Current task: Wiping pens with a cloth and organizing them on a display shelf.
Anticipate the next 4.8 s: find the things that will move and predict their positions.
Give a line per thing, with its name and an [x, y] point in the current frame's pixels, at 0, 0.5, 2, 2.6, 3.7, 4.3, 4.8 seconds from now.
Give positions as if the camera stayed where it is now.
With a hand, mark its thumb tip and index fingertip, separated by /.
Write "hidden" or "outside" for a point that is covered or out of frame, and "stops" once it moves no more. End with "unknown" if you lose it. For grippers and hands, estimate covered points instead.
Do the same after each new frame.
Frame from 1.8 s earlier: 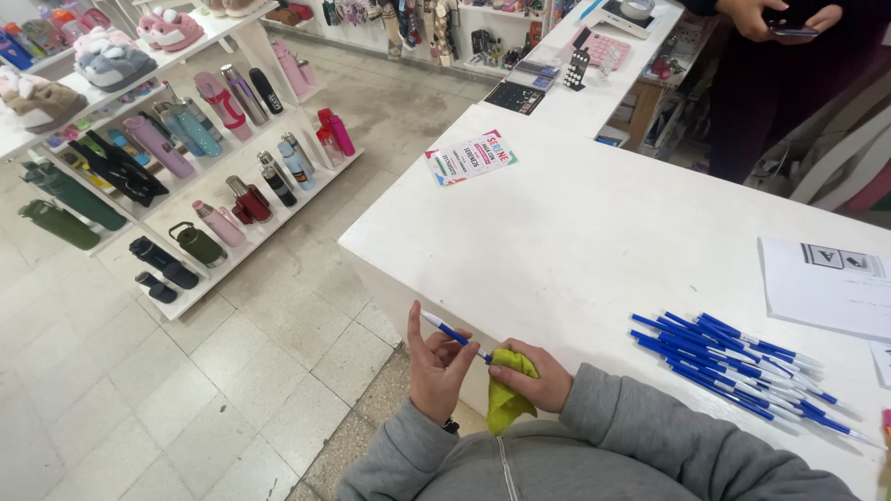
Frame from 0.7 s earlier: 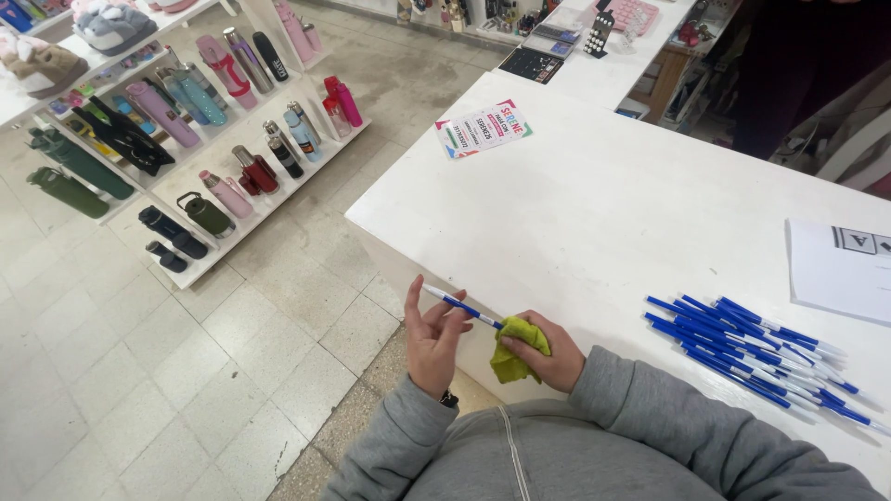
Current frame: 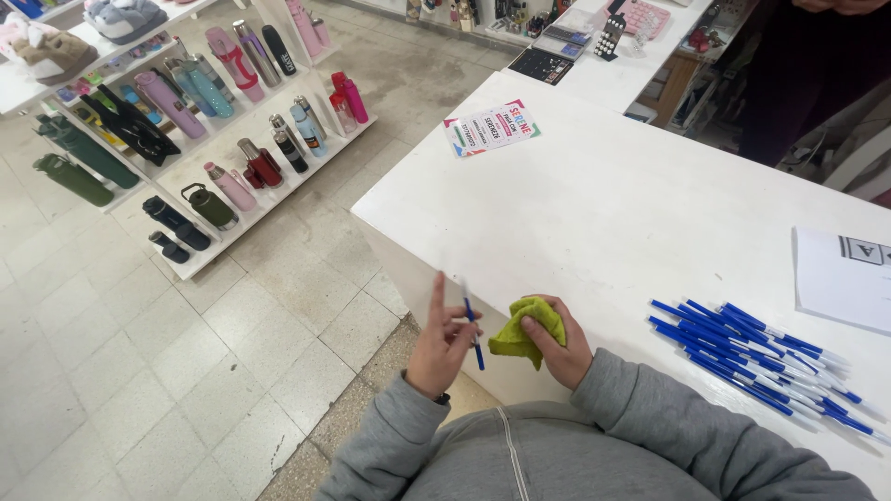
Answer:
lime green cloth: [528, 330] [530, 346] [516, 354] [531, 373] outside outside outside
blue pen with white cap: [472, 326] [497, 361] [460, 323] [497, 376] outside outside outside
left hand: [470, 326]/[436, 275] [509, 362]/[512, 337] [456, 319]/[437, 299] [492, 383]/[492, 377] outside outside outside
right hand: [528, 320]/[526, 306] [517, 335]/[522, 327] [508, 354]/[504, 331] [514, 383]/[512, 367] outside outside unknown

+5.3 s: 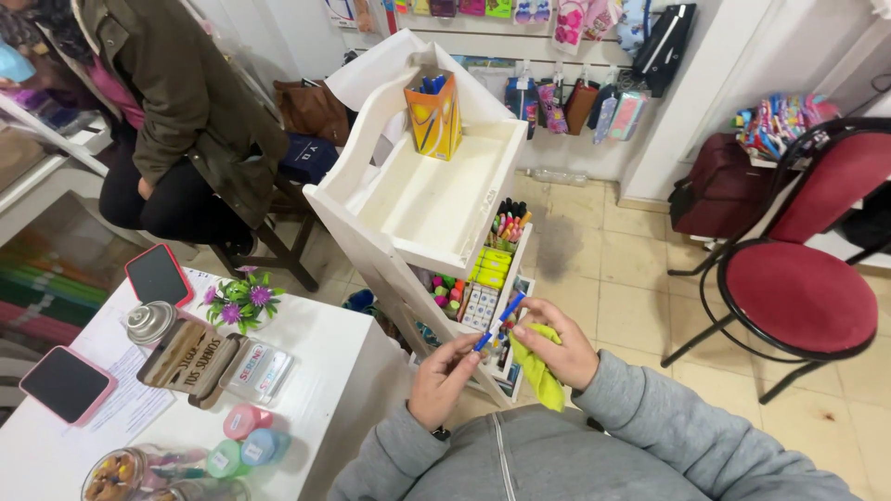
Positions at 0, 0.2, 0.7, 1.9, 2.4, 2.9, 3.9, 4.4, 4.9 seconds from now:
lime green cloth: [539, 363] [529, 309] [504, 157] [511, 121] [506, 135] [510, 135] [467, 234] outside outside
blue pen with white cap: [497, 324] [497, 291] [478, 142] [478, 99] [468, 118] hidden hidden hidden hidden
yellow-orange pen box: [433, 117] [433, 117] [433, 117] [446, 109] [450, 115] [446, 107] [433, 93] hidden hidden
left hand: [475, 359]/[480, 337] [479, 323]/[482, 304] [474, 170]/[468, 154] [455, 161]/[447, 114] [458, 166]/[438, 117] [449, 146]/[415, 111] [449, 237]/[441, 228] outside outside
right hand: [520, 332]/[516, 309] [512, 287]/[504, 271] [488, 139]/[492, 108] [489, 105]/[497, 92] [483, 122]/[485, 114] [489, 117]/[484, 109] [460, 233]/[444, 210] outside outside

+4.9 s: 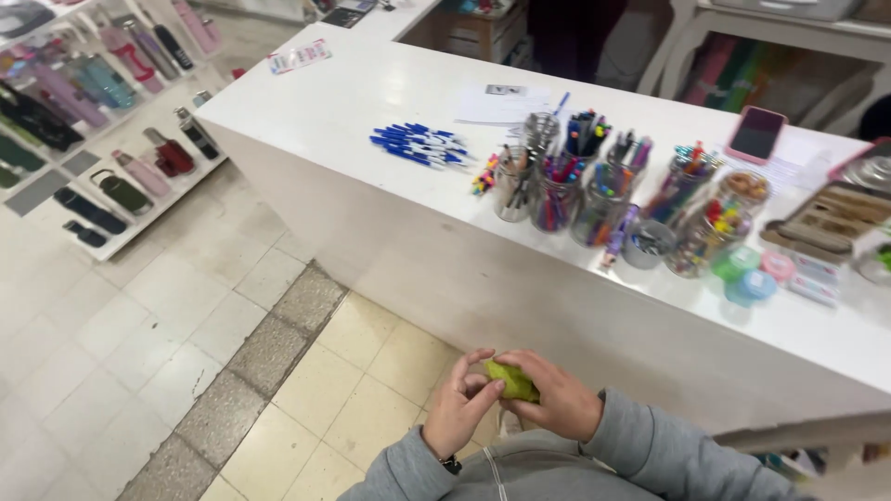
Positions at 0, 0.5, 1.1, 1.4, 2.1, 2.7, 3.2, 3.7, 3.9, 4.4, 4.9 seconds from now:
lime green cloth: [511, 381] [485, 266] [460, 215] [465, 202] [465, 202] [393, 164] [370, 168] [366, 169] [345, 159] [351, 165] [355, 173]
blue pen with white cap: hidden hidden hidden hidden [428, 172] [363, 162] [344, 173] [339, 182] [327, 187] [318, 171] [343, 168]
left hand: [499, 386]/[490, 352] [451, 254]/[452, 244] [418, 169]/[420, 164] [422, 185]/[427, 174] [414, 172]/[416, 175] [353, 171]/[359, 161] [324, 182]/[333, 179] [319, 200]/[333, 211] [316, 201]/[324, 205] [310, 190]/[320, 197] [321, 198]/[333, 203]
right hand: [505, 405]/[498, 358] [481, 262]/[471, 247] [457, 206]/[454, 201] [478, 184]/[475, 185] [470, 192]/[490, 185] [393, 151]/[405, 140] [364, 158]/[367, 158] [363, 155]/[360, 162] [334, 162]/[336, 150] [361, 140]/[344, 154] [351, 161]/[349, 165]

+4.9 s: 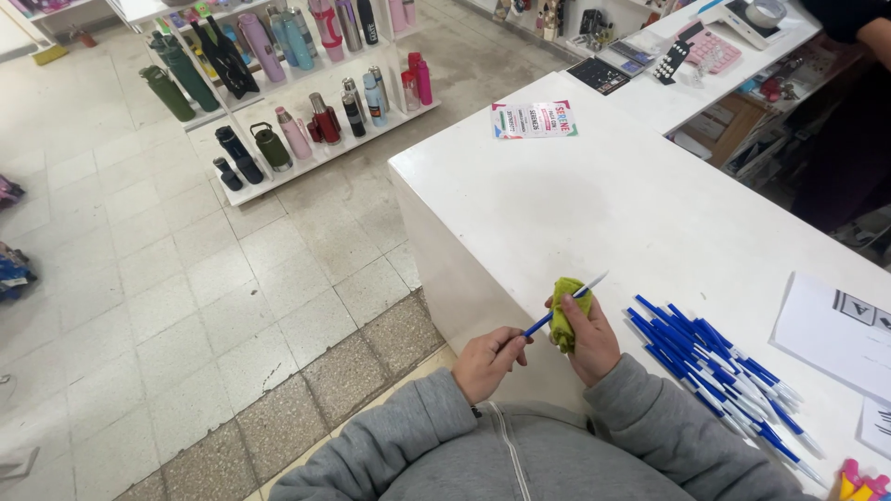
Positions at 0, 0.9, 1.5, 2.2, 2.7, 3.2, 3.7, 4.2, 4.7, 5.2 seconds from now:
lime green cloth: [568, 312] [520, 365] [546, 326] [543, 338] [487, 349] [404, 294] [388, 289] [409, 285] [436, 272] [450, 291]
blue pen with white cap: [561, 308] [497, 319] [511, 336] [500, 346] [443, 346] [355, 299] [359, 284] [377, 283] [398, 282] [411, 284]
left hand: [522, 340]/[528, 342] [492, 308]/[505, 308] [513, 342]/[520, 330] [515, 357]/[507, 343] [459, 355]/[459, 336] [370, 302]/[367, 295] [367, 291]/[374, 285] [385, 296]/[391, 287] [407, 287]/[412, 282] [423, 287]/[422, 285]
right hand: [570, 297]/[559, 292] [507, 369]/[506, 358] [540, 327]/[539, 301] [532, 339]/[529, 319] [481, 334]/[470, 330] [407, 276]/[401, 261] [382, 282]/[380, 257] [400, 287]/[405, 264] [431, 267]/[433, 246] [441, 285]/[433, 269]

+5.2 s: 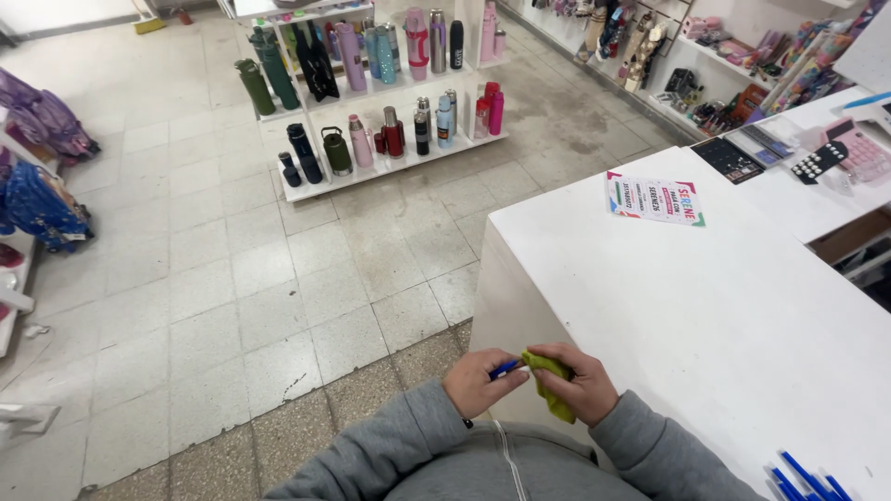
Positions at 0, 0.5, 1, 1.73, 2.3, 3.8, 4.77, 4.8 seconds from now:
lime green cloth: [550, 383] [532, 378] [527, 364] [514, 354] [519, 356] [547, 356] stops
blue pen with white cap: [508, 367] [496, 370] [486, 351] [478, 340] [477, 335] [514, 340] [493, 339] [491, 339]
left hand: [525, 377]/[518, 370] [512, 380]/[503, 372] [503, 355]/[498, 354] [497, 346]/[497, 346] [488, 336]/[492, 346] [507, 350]/[511, 345] [495, 343]/[498, 338] [494, 343]/[495, 336]
right hand: [541, 374]/[532, 351] [518, 363]/[516, 350] [516, 353]/[512, 333] [513, 351]/[507, 311] [511, 352]/[508, 331] [524, 337]/[531, 324] [527, 338]/[521, 319] [532, 333]/[526, 317]

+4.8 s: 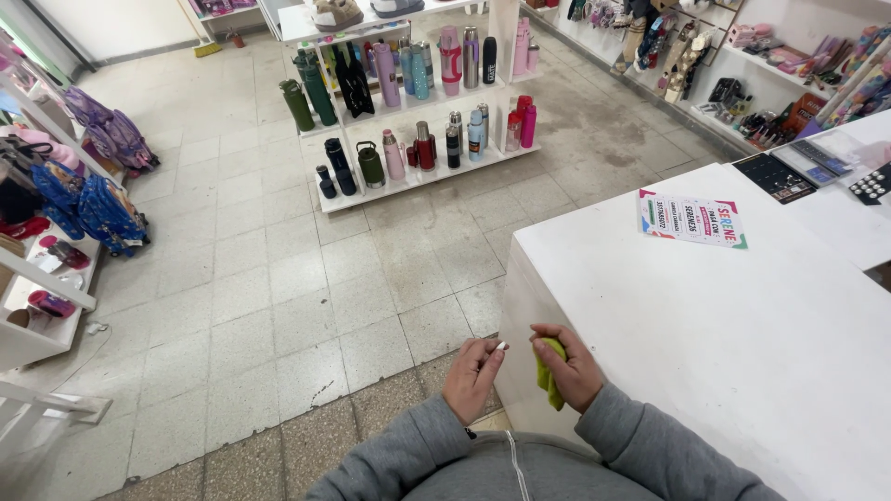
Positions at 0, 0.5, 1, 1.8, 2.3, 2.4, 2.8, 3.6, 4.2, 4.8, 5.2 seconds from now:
lime green cloth: [550, 370] [527, 370] [529, 372] [524, 371] [521, 383] [522, 385] [511, 388] [476, 426] outside hidden hidden
blue pen with white cap: [497, 349] [502, 356] [492, 340] [497, 354] [487, 371] [485, 370] [487, 385] [460, 405] outside hidden hidden
left hand: [500, 353]/[501, 346] [505, 359]/[505, 355] [467, 328]/[467, 320] [491, 349]/[485, 345] [501, 374]/[497, 378] [499, 373]/[495, 375] [492, 395]/[493, 383] [462, 412]/[466, 409] outside unknown
right hand: [539, 345]/[534, 329] [515, 381]/[509, 342] [516, 374]/[512, 346] [511, 381]/[508, 350] [507, 394]/[506, 365] [507, 412]/[503, 362] [490, 407]/[485, 372] [459, 435]/[474, 397] outside unknown

